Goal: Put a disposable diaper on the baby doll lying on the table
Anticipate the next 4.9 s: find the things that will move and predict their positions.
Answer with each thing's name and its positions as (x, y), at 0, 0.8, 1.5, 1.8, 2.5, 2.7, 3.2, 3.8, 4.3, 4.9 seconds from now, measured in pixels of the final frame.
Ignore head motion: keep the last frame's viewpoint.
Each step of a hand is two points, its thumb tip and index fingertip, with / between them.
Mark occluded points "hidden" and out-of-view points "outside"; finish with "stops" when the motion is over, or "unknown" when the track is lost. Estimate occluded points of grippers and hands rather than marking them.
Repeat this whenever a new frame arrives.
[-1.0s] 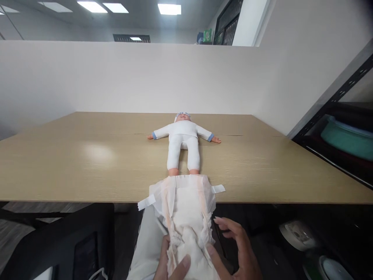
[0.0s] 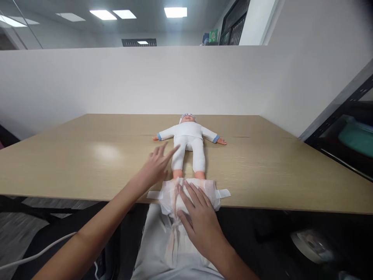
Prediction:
baby doll in white outfit: (189, 138) (188, 135) (192, 126) (194, 125) (184, 128) (185, 131) (186, 137) stops
white disposable diaper: (186, 215) (187, 207) (184, 183) (184, 175) (184, 155) (184, 155) (184, 155) (184, 156) (185, 136) (184, 135)
left hand: (164, 166)/(177, 146) (195, 167)/(203, 166) (190, 133)/(198, 126) (191, 131)/(197, 125) (188, 143)/(197, 136) (187, 152)/(191, 143) (159, 165)/(178, 160) (173, 170)/(175, 164) (179, 127)/(177, 131) (178, 126)/(177, 133)
right hand: (181, 210)/(177, 188) (178, 215)/(180, 187) (178, 174)/(177, 160) unknown

